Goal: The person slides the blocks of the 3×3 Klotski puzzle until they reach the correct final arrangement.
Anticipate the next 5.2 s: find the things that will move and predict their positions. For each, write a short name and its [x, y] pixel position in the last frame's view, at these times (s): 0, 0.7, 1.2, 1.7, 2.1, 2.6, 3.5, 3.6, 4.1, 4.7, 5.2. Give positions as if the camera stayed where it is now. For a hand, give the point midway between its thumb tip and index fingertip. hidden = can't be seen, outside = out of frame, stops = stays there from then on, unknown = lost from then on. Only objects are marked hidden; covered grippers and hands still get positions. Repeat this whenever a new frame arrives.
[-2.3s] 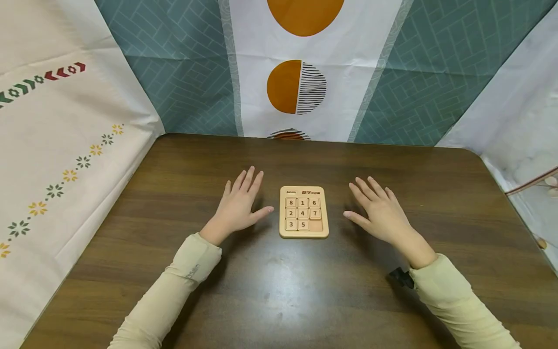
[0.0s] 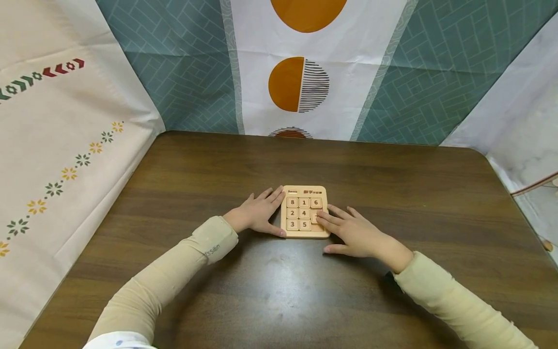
wooden number 2 tile: [292, 212] [292, 212] [292, 212] [292, 212] [292, 212] [292, 212] [293, 213] [294, 213] [302, 213] stops
wooden number 4 tile: [304, 213] [304, 213] [304, 213] [309, 213] [317, 213] hidden hidden hidden hidden hidden hidden
right hand: [317, 235] [317, 231] [304, 227] [310, 229] [319, 229] [299, 228] [296, 228] unknown

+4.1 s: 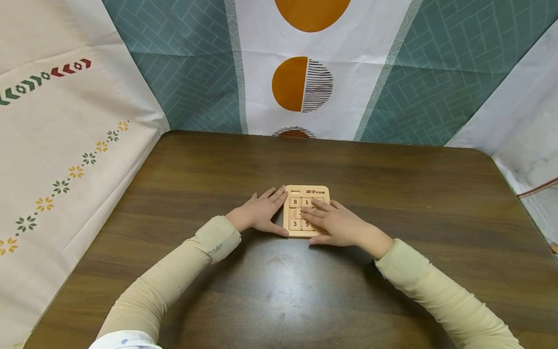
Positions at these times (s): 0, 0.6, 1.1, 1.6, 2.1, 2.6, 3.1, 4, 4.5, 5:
wooden number 3 tile: [295, 224] [295, 224] [295, 224] [295, 224] [295, 218] [295, 212] stops
wooden number 5 tile: [307, 224] [307, 224] [307, 224] [307, 224] [307, 224] [307, 224] [307, 224] [296, 225] stops

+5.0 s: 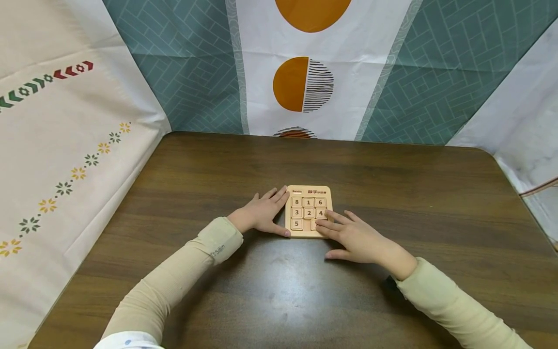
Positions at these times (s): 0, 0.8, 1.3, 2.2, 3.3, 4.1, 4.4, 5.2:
wooden number 2 tile: [309, 213] [309, 213] [309, 213] [309, 213] [321, 213] hidden hidden hidden
wooden number 3 tile: [296, 212] [296, 212] [296, 212] [296, 212] [296, 212] [300, 213] [301, 213] [309, 213]
wooden number 4 tile: [321, 213] [321, 213] [322, 216] [322, 224] [322, 224] hidden hidden hidden
right hand: [317, 242] [316, 235] [322, 231] stops

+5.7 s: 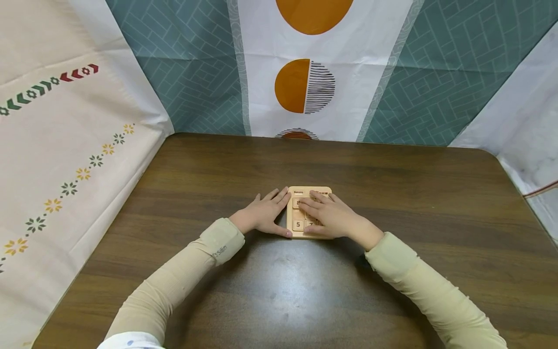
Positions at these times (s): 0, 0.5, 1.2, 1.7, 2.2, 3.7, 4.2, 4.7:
wooden number 1 tile: [310, 203] [310, 203] [310, 203] [310, 203] hidden [297, 203] stops
wooden number 8 tile: [298, 203] [298, 206] [298, 212] stops

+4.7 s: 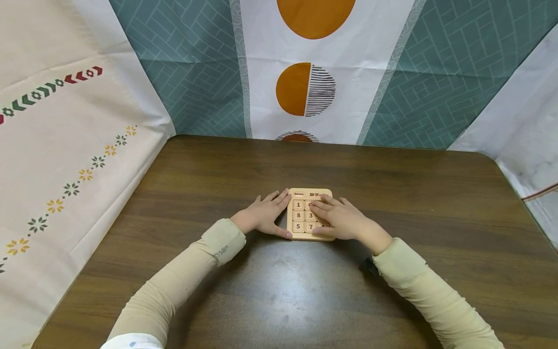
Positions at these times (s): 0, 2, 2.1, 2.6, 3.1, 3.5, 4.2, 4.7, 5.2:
wooden number 3 tile: [310, 215] [310, 215] [310, 215] [311, 215] [322, 216] stops
wooden number 6 tile: [310, 205] [310, 205] [310, 205] [310, 205] [310, 205] [310, 205] [309, 205] [310, 209] [310, 216]

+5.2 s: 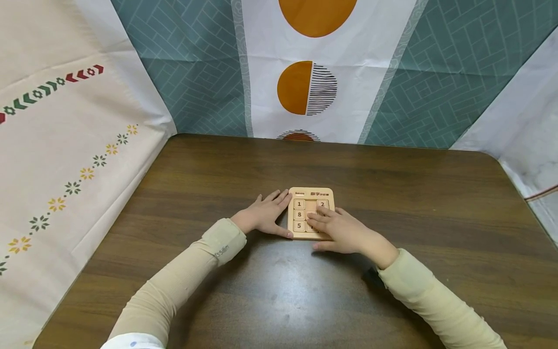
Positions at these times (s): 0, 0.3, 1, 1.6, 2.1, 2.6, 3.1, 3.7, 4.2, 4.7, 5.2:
wooden number 2 tile: [323, 205] [323, 205] [320, 204] [311, 204] stops
wooden number 3 tile: [323, 216] [323, 216] [323, 216] [323, 216] [323, 216] [323, 215] [322, 206] stops
wooden number 4 tile: [324, 226] [324, 226] [324, 226] [324, 226] [324, 226] [324, 226] [324, 226] [324, 226] [323, 226] [323, 216] [323, 214]
right hand: [307, 234] [314, 224] [319, 218] [310, 218] [321, 226] [321, 228] [321, 220] [322, 231] [324, 238] [322, 228] [313, 240]

